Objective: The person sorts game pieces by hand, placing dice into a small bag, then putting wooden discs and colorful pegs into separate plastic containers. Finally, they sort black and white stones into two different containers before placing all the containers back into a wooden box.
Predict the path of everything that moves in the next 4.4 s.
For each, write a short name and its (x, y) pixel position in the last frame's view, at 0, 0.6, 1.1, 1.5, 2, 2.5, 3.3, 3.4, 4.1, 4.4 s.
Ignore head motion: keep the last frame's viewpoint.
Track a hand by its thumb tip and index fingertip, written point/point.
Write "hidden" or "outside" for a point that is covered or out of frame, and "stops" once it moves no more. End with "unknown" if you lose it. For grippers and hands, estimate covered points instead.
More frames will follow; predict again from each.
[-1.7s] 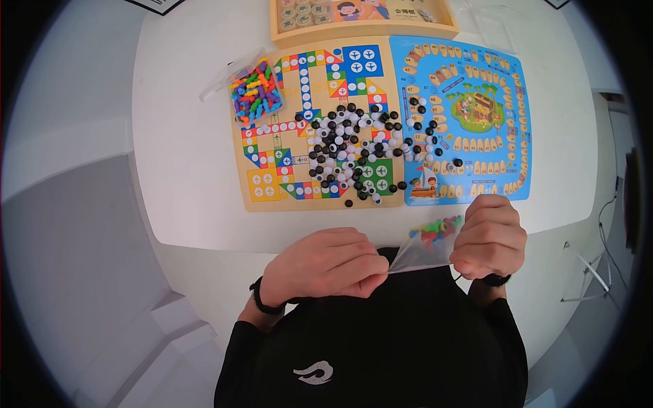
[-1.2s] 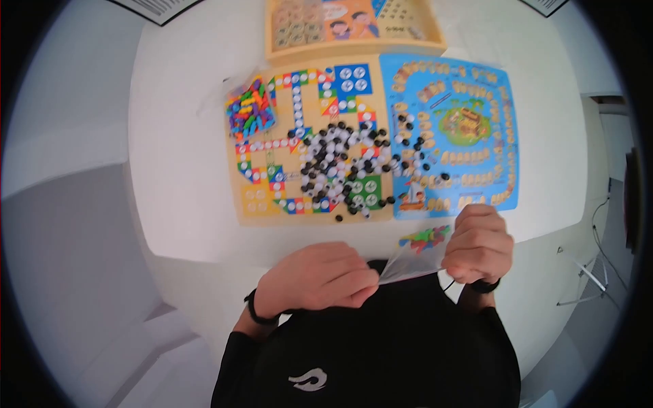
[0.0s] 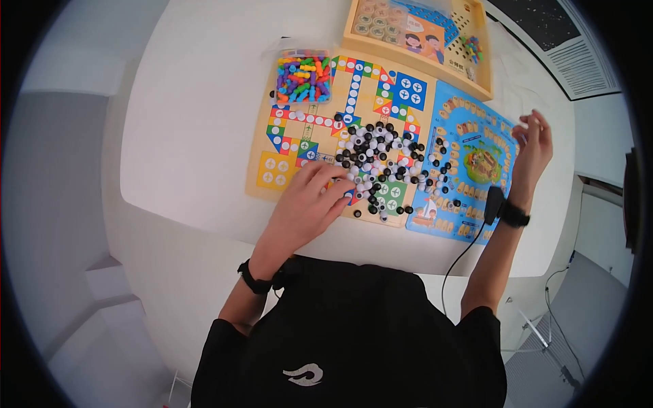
black game stones: (393, 165) (407, 169) (394, 162) (390, 161) (398, 162) (409, 164) stops
white game stones: (372, 158) (388, 156) (368, 151) (377, 150) (377, 153) (374, 153) (380, 149) (378, 151) (378, 149) (380, 144)
left hand: (344, 202)/(349, 188) (368, 185)/(379, 167) (330, 166)/(332, 145) (360, 180)/(372, 158) (340, 165)/(345, 154) (341, 165)/(345, 149) (365, 175)/(372, 167) (354, 170)/(360, 161) (363, 164)/(367, 151) (384, 164)/(391, 152)
right hand: (532, 116)/(528, 110) (440, 201)/(443, 188) (441, 197)/(443, 184) (407, 150)/(405, 134) (442, 151)/(441, 139) (469, 161)/(470, 147) (460, 180)/(461, 170) (453, 177)/(453, 167) (438, 163)/(435, 156) (461, 166)/(459, 158)

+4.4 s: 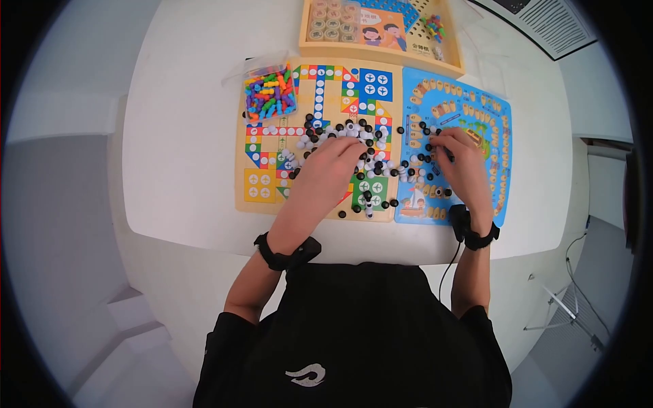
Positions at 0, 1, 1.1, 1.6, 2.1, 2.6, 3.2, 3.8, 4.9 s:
black game stones: (386, 158) (409, 155) (408, 156) (410, 158) (416, 158) (404, 155) (410, 152) (443, 148) (439, 151)
white game stones: (352, 143) (348, 140) (348, 140) (344, 144) (342, 144) (340, 143) (337, 141) (335, 145) (342, 144)
left hand: (358, 161)/(363, 148) (368, 168)/(372, 158) (355, 166)/(357, 157) (376, 189)/(384, 171) (370, 180)/(376, 171) (341, 171)/(346, 157) (358, 165)/(362, 155) (397, 160)/(402, 152) (341, 175)/(345, 162)
right hand: (441, 149)/(437, 141) (451, 158)/(448, 146) (456, 160)/(453, 147) (449, 160)/(451, 149) (442, 155)/(442, 145) (409, 159)/(404, 147) (412, 147)/(411, 140) (463, 168)/(464, 155) (413, 203)/(414, 192)

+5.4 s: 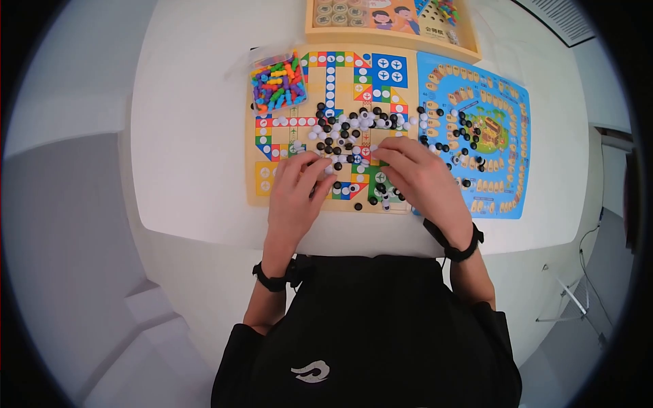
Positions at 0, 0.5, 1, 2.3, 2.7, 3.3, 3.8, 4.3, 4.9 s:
white game stones: (343, 136) (339, 143) (340, 142) (355, 137) (357, 138) (343, 139) (356, 132) (358, 130) (352, 134)
left hand: (331, 179)/(328, 162) (361, 209)/(364, 190) (368, 216)/(375, 200) (459, 178)/(472, 167) (420, 175)/(429, 161) (418, 176)/(428, 141) (404, 162)/(411, 147) (386, 164)/(394, 151) (392, 171)/(397, 158)
right hand: (391, 174)/(380, 157) (398, 197)/(383, 187) (408, 200)/(402, 189) (494, 193)/(501, 178) (492, 160)/(496, 148) (421, 169)/(420, 150) (492, 208)/(504, 188) (504, 208)/(506, 198) (473, 156)/(476, 144)

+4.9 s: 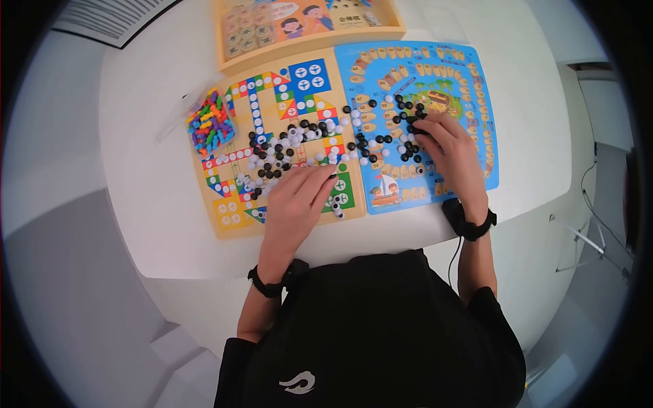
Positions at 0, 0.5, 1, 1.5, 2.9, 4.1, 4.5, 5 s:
black game stones: (410, 123) (405, 120) (396, 117) (397, 117) (413, 123) (397, 115) (405, 117) (406, 119)
white game stones: (281, 156) (274, 159) (269, 163) (269, 162) (275, 158) (272, 170) (272, 168) (267, 164)
left hand: (332, 180)/(331, 167) (334, 178)/(325, 168) (323, 174)/(321, 161) (315, 172)/(315, 156) (354, 152)/(354, 131) (352, 185)/(358, 169) (345, 181)/(348, 167) (319, 170)/(319, 156)
right hand: (420, 138)/(420, 125) (413, 141)/(412, 133) (397, 139)/(392, 133) (348, 156)/(341, 145) (426, 149)/(425, 134) (391, 143)/(385, 129) (396, 155)/(391, 142) (370, 163)/(355, 145)

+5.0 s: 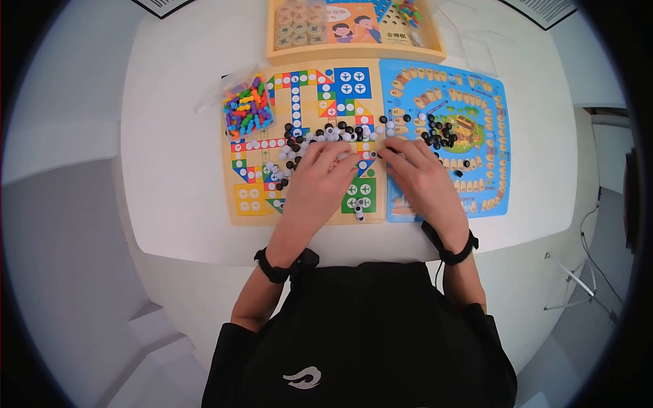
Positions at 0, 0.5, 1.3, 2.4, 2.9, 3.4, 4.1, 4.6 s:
black game stones: (438, 137) (438, 139) (440, 138) (401, 124) (440, 138) (429, 139) (387, 139) (447, 136)
white game stones: (301, 156) (305, 156) (314, 158) (319, 160) (317, 163) (331, 161) (344, 160) (353, 148)
left hand: (350, 171)/(353, 158) (368, 171)/(371, 160) (397, 170)/(411, 159) (289, 165)/(288, 151) (298, 154)/(291, 131) (321, 146)/(323, 126) (346, 129)/(357, 116) (343, 152)/(351, 140)
right hand: (398, 172)/(389, 153) (412, 201)/(403, 185) (431, 195)/(424, 182) (417, 129)/(408, 117) (384, 131)/(376, 116) (351, 139)/(343, 122) (390, 144)/(390, 134) (381, 126)/(374, 114)

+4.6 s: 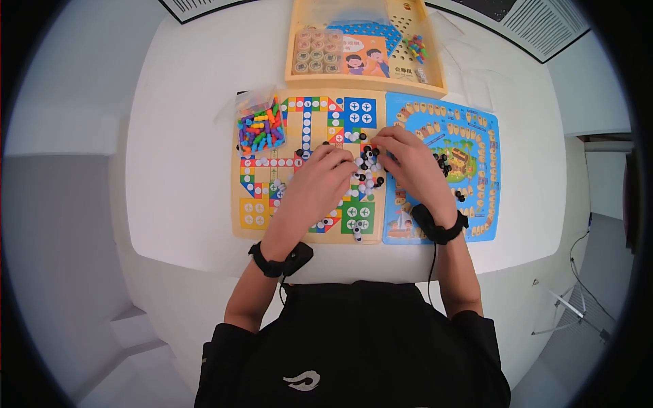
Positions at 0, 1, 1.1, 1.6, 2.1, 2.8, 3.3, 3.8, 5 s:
black game stones: (443, 166) (439, 164) (437, 165) (418, 175) (435, 177) (437, 172) (438, 168) hidden (433, 180)
white game stones: (357, 173) (344, 182) (340, 183) (321, 183) (327, 183) (329, 182) (332, 181) (324, 180) (328, 190)
left hand: (347, 176)/(355, 166) (334, 184)/(335, 175) (331, 184)/(332, 174) (346, 191)/(357, 176) (352, 187)/(359, 177) (359, 186)/(357, 178) (352, 188)/(347, 180) (365, 190)/(361, 182) (315, 181)/(316, 170)
right hand: (384, 155)/(378, 143) (388, 175)/(388, 164) (385, 179)/(384, 170) (421, 175)/(419, 165) (380, 199)/(383, 193) (395, 160)/(396, 148) (367, 162)/(366, 153) (404, 152)/(404, 148) (360, 178)/(360, 169)

